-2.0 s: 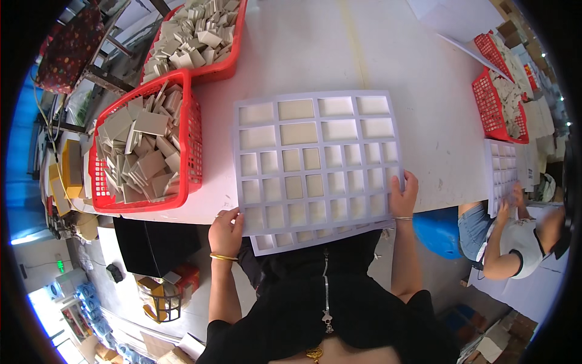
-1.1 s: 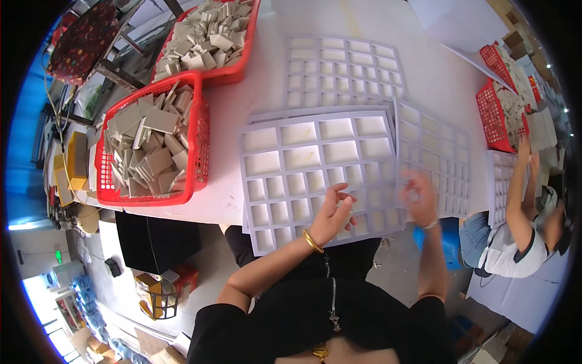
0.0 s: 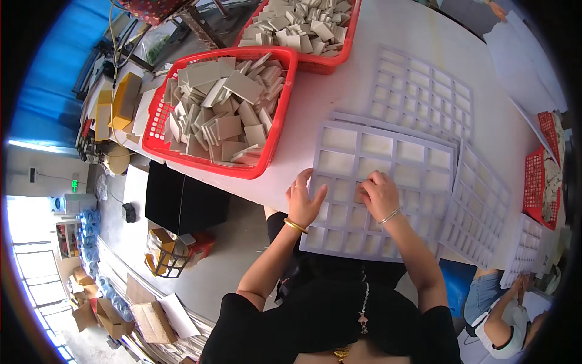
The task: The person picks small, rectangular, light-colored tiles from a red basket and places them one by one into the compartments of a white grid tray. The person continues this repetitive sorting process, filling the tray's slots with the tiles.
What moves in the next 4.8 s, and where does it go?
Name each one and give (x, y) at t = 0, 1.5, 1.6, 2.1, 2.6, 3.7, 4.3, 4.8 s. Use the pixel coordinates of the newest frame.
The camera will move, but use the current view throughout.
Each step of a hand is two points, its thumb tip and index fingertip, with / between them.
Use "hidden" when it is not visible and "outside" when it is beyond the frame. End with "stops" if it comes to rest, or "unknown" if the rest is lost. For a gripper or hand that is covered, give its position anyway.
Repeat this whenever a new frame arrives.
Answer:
large beige tile: hidden (363, 189) (363, 186) (375, 169) stops
large beige tile: hidden (370, 190) (378, 177) (420, 151) (383, 139) (373, 147) (372, 147) (376, 144)
left hand: (325, 188)/(310, 170) (353, 189)/(354, 172) (353, 181)/(351, 167) (360, 165)/(357, 152) (356, 178)/(366, 173) (329, 77)/(333, 73) (296, 53)/(291, 37) (366, 115)/(362, 98)
right hand: (363, 193)/(362, 189) (375, 193)/(385, 180) (388, 182)/(398, 175) (430, 158)/(435, 154) (396, 140)/(398, 135) (364, 160)/(367, 151) (363, 163)/(366, 154) (380, 144)/(379, 140)

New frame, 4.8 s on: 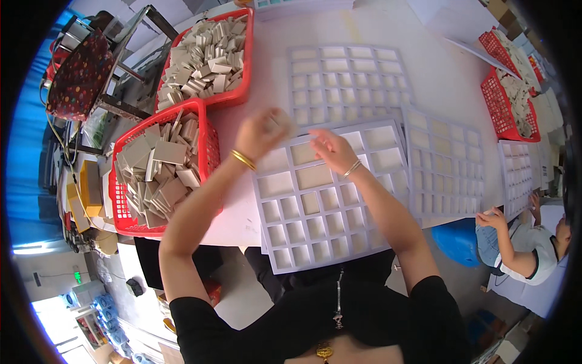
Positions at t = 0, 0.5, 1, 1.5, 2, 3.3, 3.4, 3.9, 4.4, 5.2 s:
white grid tray: (333, 196) (333, 196) (333, 196) (333, 196) (333, 196) (333, 196) (332, 195) (329, 197) (448, 178) (470, 178)
large beige tile: (314, 176) (314, 176) (314, 176) (314, 176) (314, 176) (314, 176) (314, 176) (317, 174) (444, 151) hidden
large beige tile: (307, 152) (307, 152) (307, 152) (307, 152) (307, 152) (307, 152) (307, 152) (313, 148) (442, 126) hidden
small beige tile: (277, 125) (328, 192) (329, 198) (328, 198) (328, 198) (328, 198) (328, 198) (330, 199) (451, 177) hidden
small beige tile: (277, 125) (304, 198) (309, 202) (309, 202) (309, 202) (309, 202) (309, 202) (311, 203) (437, 178) hidden
small beige tile: (277, 125) (292, 194) (303, 209) (331, 204) (334, 219) (334, 221) (334, 221) (333, 224) (451, 202) hidden
small beige tile: (277, 125) (291, 196) (289, 217) (302, 217) (315, 223) (314, 226) (314, 226) (313, 228) (436, 204) hidden
left hand: (283, 130)/(275, 115) (302, 197)/(297, 182) (295, 211)/(291, 203) (312, 216)/(306, 204) (320, 225)/(322, 219) (267, 230)/(255, 217) (269, 233)/(257, 220) (267, 234)/(253, 221) (393, 221)/(388, 193) (170, 193)/(159, 184)
right hand: (310, 151)/(308, 147) (333, 187)/(333, 183) (332, 188)/(333, 185) (335, 212)/(332, 199) (341, 218)/(339, 211) (407, 196)/(418, 183) (409, 200)/(420, 190) (403, 212)/(415, 201) (507, 193)/(507, 192) (436, 160)/(441, 146)

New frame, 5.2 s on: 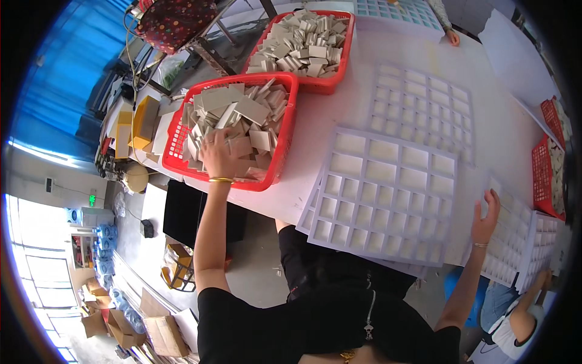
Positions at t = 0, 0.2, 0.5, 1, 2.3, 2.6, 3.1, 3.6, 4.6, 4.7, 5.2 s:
large beige tile: hidden hidden hidden (240, 140) (379, 172) stops
large beige tile: hidden hidden hidden (242, 139) (429, 161) (420, 155) (383, 152) stops
left hand: (239, 146)/(232, 134) (232, 158)/(229, 142) (231, 156)/(235, 144) (228, 152)/(221, 146) (365, 164)/(361, 157) (369, 167)/(370, 159) (370, 193)/(376, 186) (369, 195)/(379, 185) (301, 67)/(295, 53) (302, 67)/(295, 53) (295, 55)/(284, 46)
right hand: (480, 202)/(487, 191) (469, 203)/(474, 191) (463, 204)/(468, 193) (452, 204)/(457, 192) (438, 170)/(441, 165) (430, 164)/(432, 158) (394, 150)/(394, 147) (384, 157)/(382, 154) (378, 169)/(379, 160) (378, 169)/(378, 159) (374, 166)/(373, 159)

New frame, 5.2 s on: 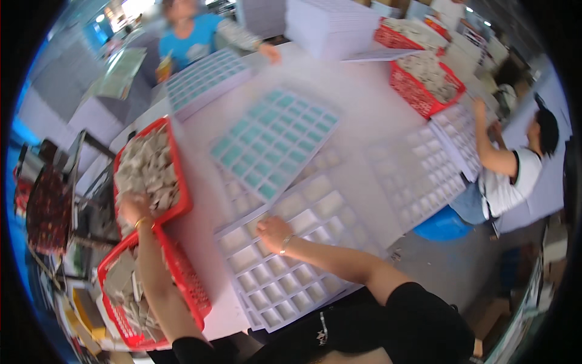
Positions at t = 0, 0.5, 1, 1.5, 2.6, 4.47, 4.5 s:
small beige tile: hidden (239, 202) (285, 259) (288, 272) (294, 267) (294, 254) (294, 254)
small beige tile: hidden (238, 201) (281, 260) (283, 274) (283, 281) (274, 266) (274, 265)
small beige tile: hidden (235, 204) (281, 260) (283, 274) (280, 283) (273, 276) (273, 275)
small beige tile: hidden (235, 204) (281, 260) (283, 274) (280, 283) (273, 276) (273, 275)
left hand: (146, 192)/(133, 190) (233, 213)/(227, 198) (292, 269)/(281, 258) (293, 280)/(282, 265) (291, 281)/(284, 275) (279, 276)/(275, 269) (279, 275)/(275, 268)
right hand: (267, 236)/(262, 231) (259, 219)/(258, 219) (283, 258)/(280, 244) (284, 279)/(280, 262) (288, 271)/(287, 262) (300, 247)/(297, 241) (297, 248)/(294, 242)

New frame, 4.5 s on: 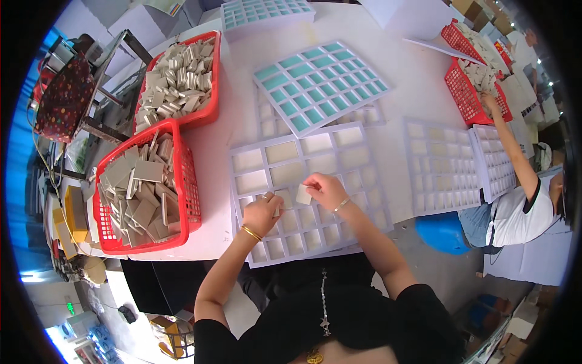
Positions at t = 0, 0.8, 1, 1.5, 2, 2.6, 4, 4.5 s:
white grid tray: (307, 192) (307, 192) (307, 192) (307, 192) (307, 192) (307, 192) (309, 189) (410, 171)
large beige tile: (287, 174) (287, 174) (287, 174) (287, 174) (287, 174) (287, 174) (284, 173) (400, 141)
large beige tile: (281, 152) (281, 152) (281, 152) (281, 152) (281, 152) (281, 152) (276, 145) (397, 118)
small beige tile: (305, 194) (304, 194) (304, 194) (302, 194) (301, 194) (301, 194) (300, 200) (415, 164)
small beige tile: (280, 199) (284, 197) (284, 197) (284, 197) (284, 197) (284, 197) (280, 204) (399, 166)
small beige tile: (276, 209) (283, 206) (284, 205) (298, 204) (308, 218) (306, 217) (307, 224) (417, 189)
small beige tile: (276, 209) (278, 207) (279, 206) (269, 215) (285, 220) (288, 221) (287, 229) (402, 191)
left hand: (281, 212)/(280, 203) (286, 213)/(285, 201) (292, 218)/(285, 196) (274, 214)/(269, 213) (283, 220)/(283, 213) (284, 230)/(289, 223) (233, 238)/(226, 225) (355, 208)/(350, 184)
right hand: (310, 189)/(309, 183) (303, 197)/(302, 193) (287, 211)/(288, 202) (302, 205)/(302, 200) (315, 214)/(312, 209) (311, 217)/(309, 213) (391, 197)/(391, 194) (475, 173)/(481, 170)

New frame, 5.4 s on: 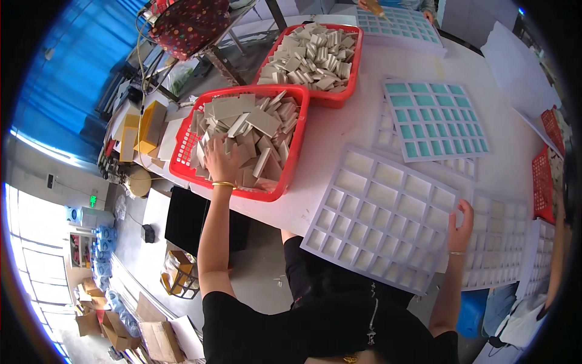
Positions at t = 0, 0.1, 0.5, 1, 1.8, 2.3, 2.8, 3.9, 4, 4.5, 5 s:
large beige tile: hidden hidden (244, 123) (365, 211) (381, 193) stops
large beige tile: (263, 121) (263, 121) (257, 126) (366, 216) (432, 213) (415, 182) (386, 175) stops
bunch of small beige tiles: hidden hidden hidden hidden hidden hidden hidden hidden hidden (319, 69) (311, 58)
left hand: (236, 144)/(228, 134) (243, 135)/(235, 122) (243, 123)/(246, 110) (345, 196)/(360, 186) (370, 195)/(372, 195) (371, 204)/(376, 201) (369, 208)/(373, 198) (366, 144)/(365, 146) (352, 102)/(352, 95) (323, 87)/(325, 72) (311, 60)/(308, 57)
right hand: (454, 213)/(461, 201) (449, 213)/(456, 201) (449, 224)/(454, 213) (381, 218)/(384, 201) (437, 219)/(438, 213) (422, 190)/(427, 182) (396, 173)/(395, 169) (383, 191)/(379, 181) (384, 191)/(380, 182) (379, 195)/(379, 184) (379, 192)/(376, 181)

